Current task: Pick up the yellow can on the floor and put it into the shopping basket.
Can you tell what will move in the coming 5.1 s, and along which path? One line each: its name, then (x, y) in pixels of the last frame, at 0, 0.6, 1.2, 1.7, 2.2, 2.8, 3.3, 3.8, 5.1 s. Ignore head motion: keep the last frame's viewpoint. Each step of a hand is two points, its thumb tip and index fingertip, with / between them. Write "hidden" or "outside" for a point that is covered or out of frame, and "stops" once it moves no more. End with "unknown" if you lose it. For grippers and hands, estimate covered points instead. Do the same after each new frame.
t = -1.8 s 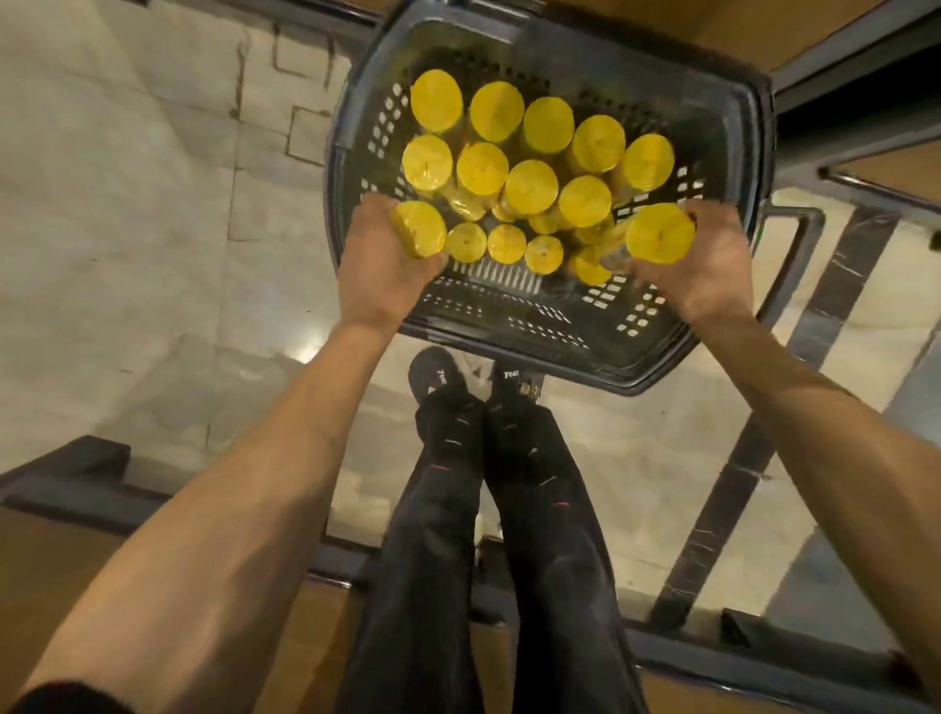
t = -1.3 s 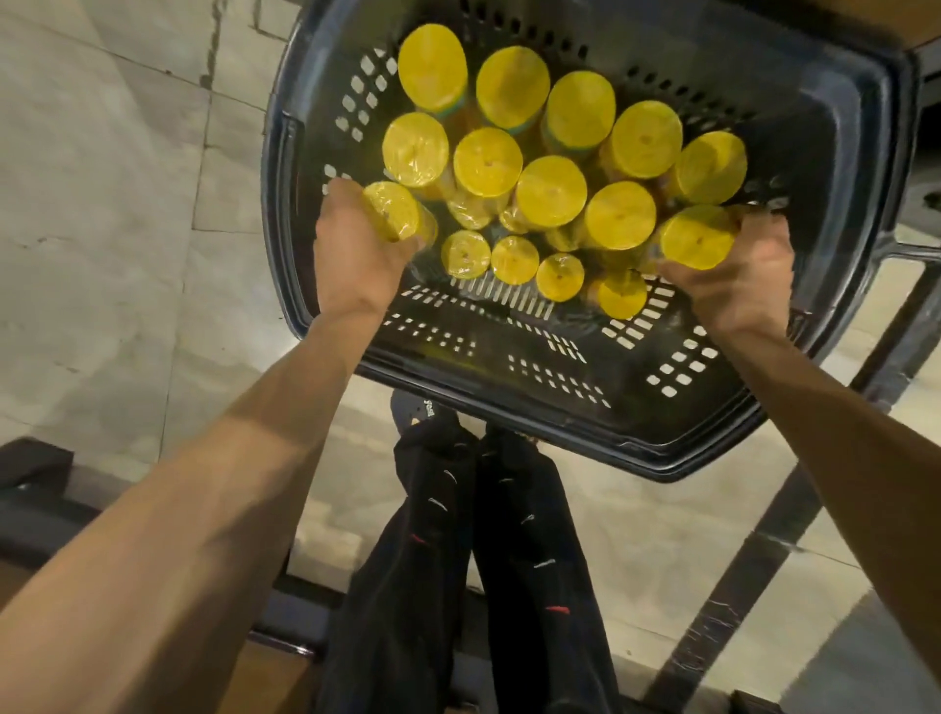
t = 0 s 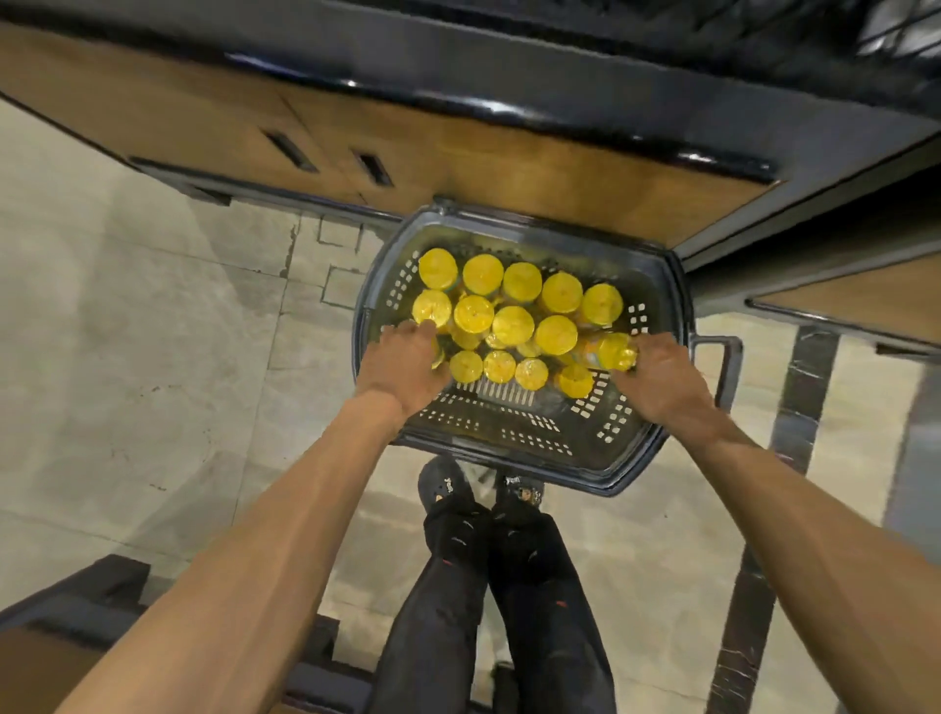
left hand: (445, 363)/(428, 334) (605, 385)/(601, 306) outside unknown
right hand: (611, 366)/(627, 368) (842, 463)/(871, 406) outside unknown

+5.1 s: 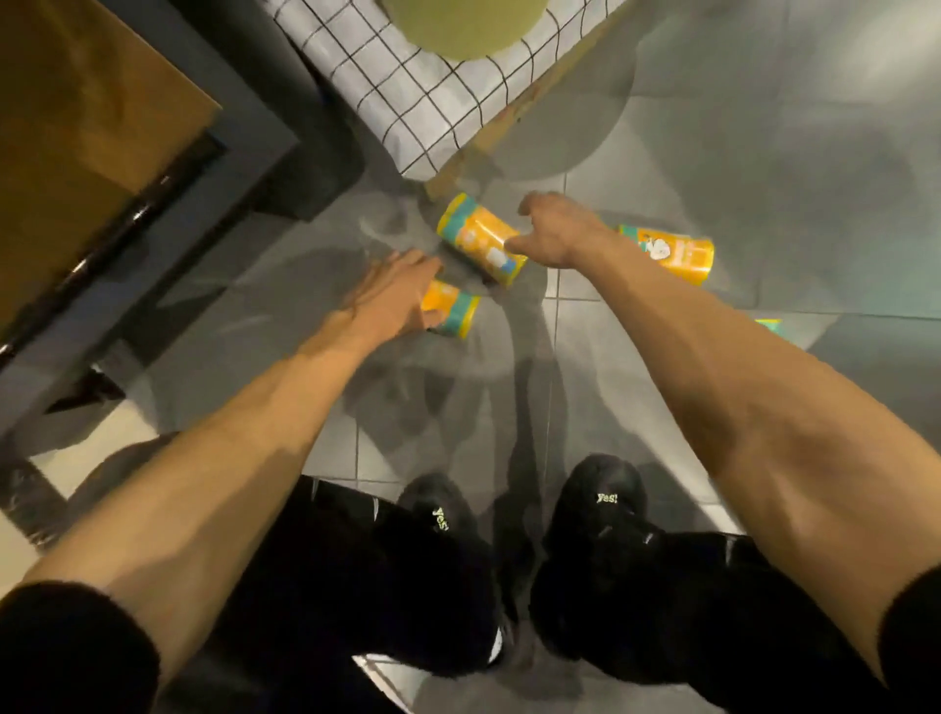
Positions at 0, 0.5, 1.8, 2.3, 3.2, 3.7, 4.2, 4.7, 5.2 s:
yellow can with teal band: (445, 308) (446, 312) hidden hidden hidden hidden hidden hidden outside
yellow can with teal band: (482, 238) (474, 245) hidden hidden hidden hidden hidden hidden outside
right hand: (509, 245)/(527, 216) (455, 257)/(483, 230) unknown

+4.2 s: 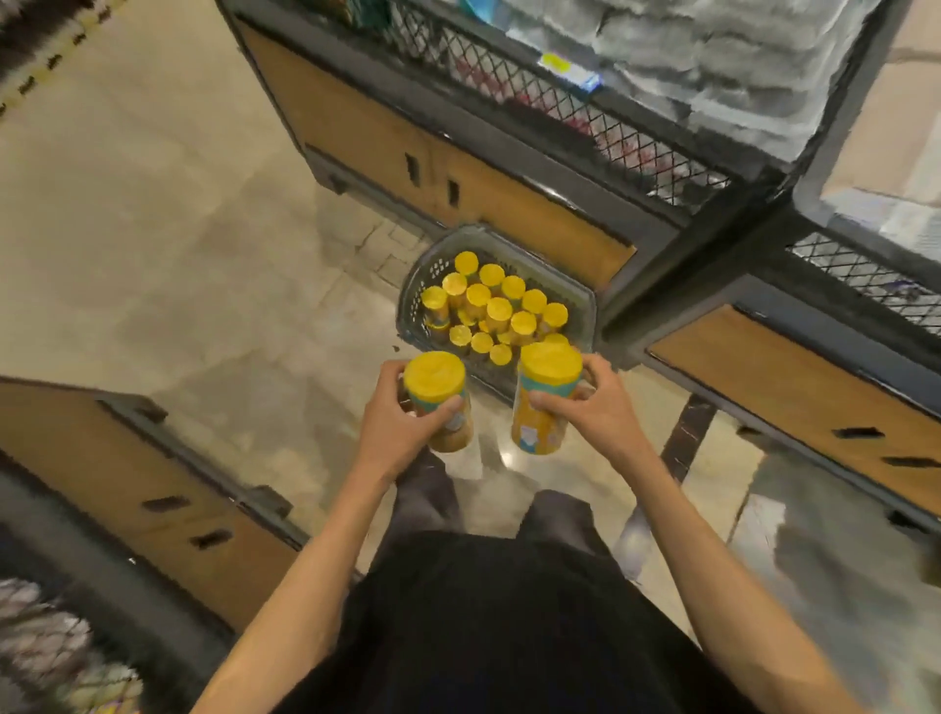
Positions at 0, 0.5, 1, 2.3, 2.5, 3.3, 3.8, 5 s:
yellow can with teal band: (440, 399) (426, 303) (447, 300) (464, 315) (464, 315) (462, 307) (462, 307) hidden
yellow can with teal band: (544, 396) (499, 316) (493, 316) (486, 327) (484, 327) (485, 320) (485, 320) hidden
left hand: (463, 399)/(428, 371) (440, 316)/(420, 290) (459, 310)/(443, 290) (468, 329)/(460, 306) (465, 328)/(461, 301) (498, 230)/(502, 207) (625, 250)/(651, 226) outside
right hand: (533, 395)/(560, 359) (484, 325)/(527, 314) (479, 320)/(509, 313) (472, 333)/(497, 330) (471, 334)/(500, 329) (556, 293)/(574, 297) (669, 355)/(702, 367) outside

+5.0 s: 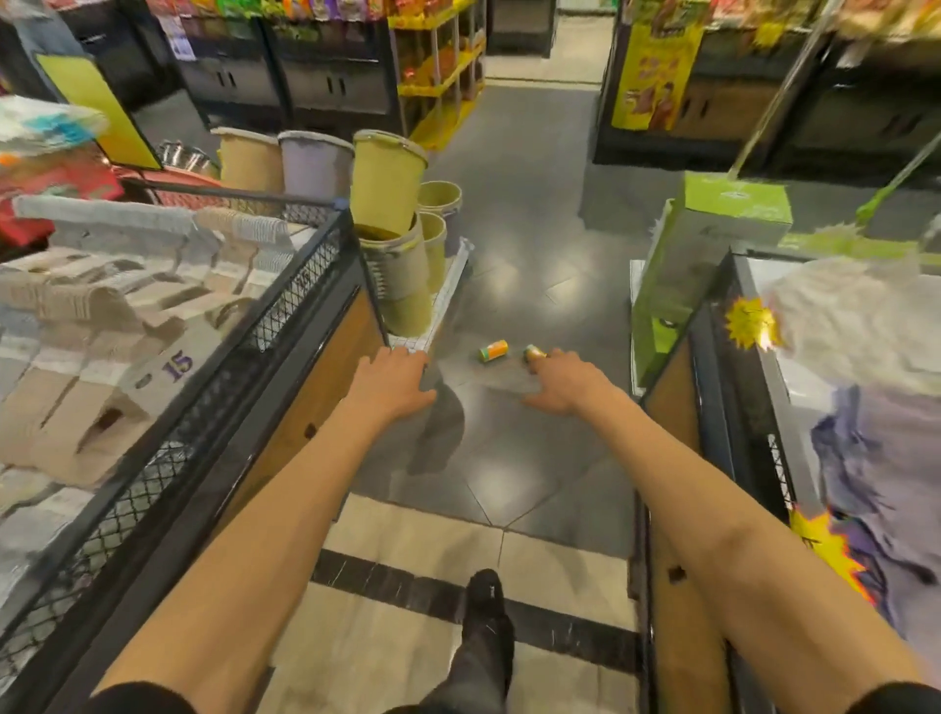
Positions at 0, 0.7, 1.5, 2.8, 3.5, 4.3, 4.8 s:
yellow can with teal band: (494, 350) (494, 350) (494, 350) (497, 350) (498, 315) (490, 180) (424, 230)
yellow can with teal band: (534, 355) (534, 355) (534, 355) (533, 356) (531, 322) (528, 167) (458, 185)
left hand: (433, 390)/(421, 365) (485, 241)/(477, 230) (500, 222)/(493, 221) (507, 349)/(500, 343) (507, 313)/(498, 310) (502, 170)/(476, 173) (438, 210)/(399, 221)
right hand: (524, 399)/(537, 372) (552, 250)/(561, 240) (544, 233)/(552, 233) (522, 353)/(534, 349) (520, 318)/(531, 316) (523, 174)/(520, 162) (456, 194)/(438, 183)

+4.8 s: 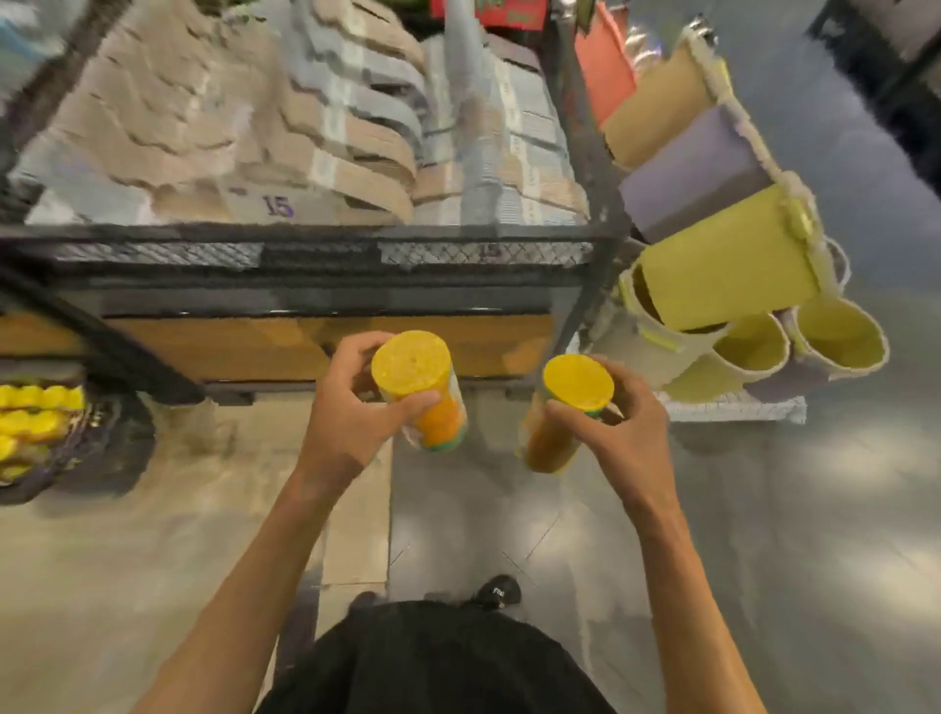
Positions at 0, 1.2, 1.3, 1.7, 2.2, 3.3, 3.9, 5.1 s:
yellow can with teal band: (422, 387) outside outside outside outside outside (28, 443) (15, 444)
yellow can with teal band: (566, 408) outside outside outside outside (27, 436) (43, 444) outside
left hand: (441, 399)/(401, 341) outside outside outside outside outside/(2, 425) (29, 456)/(22, 437) outside
right hand: (544, 412)/(584, 363) outside outside outside outside (16, 449)/(50, 422) (38, 456)/(62, 430) outside

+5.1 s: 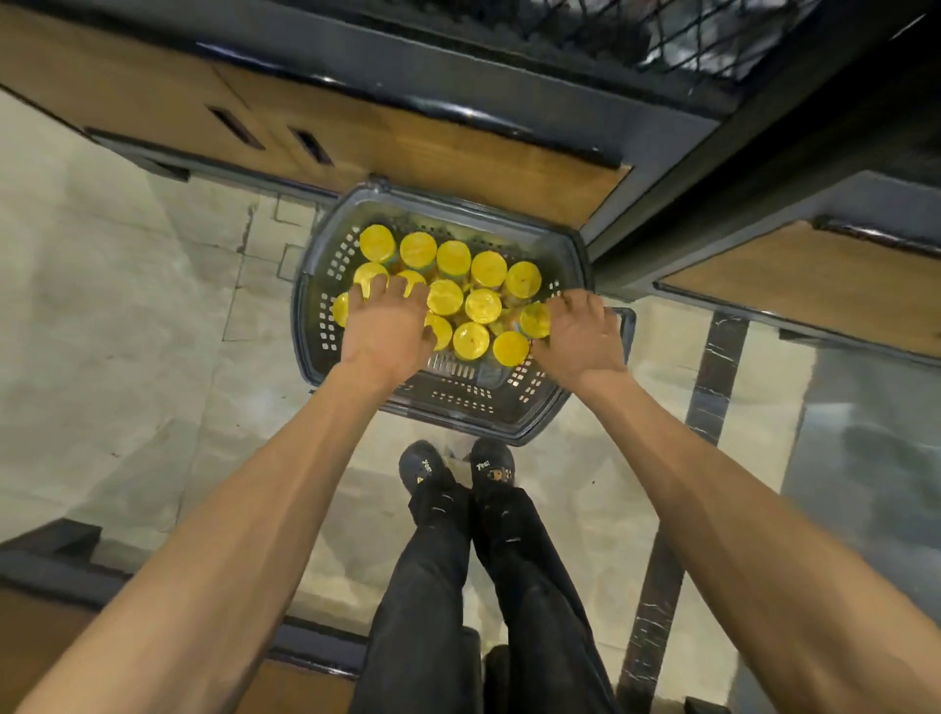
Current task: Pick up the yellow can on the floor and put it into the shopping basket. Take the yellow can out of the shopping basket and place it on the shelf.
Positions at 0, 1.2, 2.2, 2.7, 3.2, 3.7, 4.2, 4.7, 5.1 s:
black shopping basket: (444, 309) (447, 309) (409, 371) (293, 449) outside outside outside outside outside
left hand: (428, 331)/(415, 293) (306, 259)/(291, 255) (251, 324)/(243, 356) outside/(30, 517) outside outside outside outside outside
right hand: (539, 342)/(553, 314) (563, 329)/(600, 335) (555, 356)/(570, 394) (451, 331)/(516, 362) outside/(77, 261) outside outside outside outside

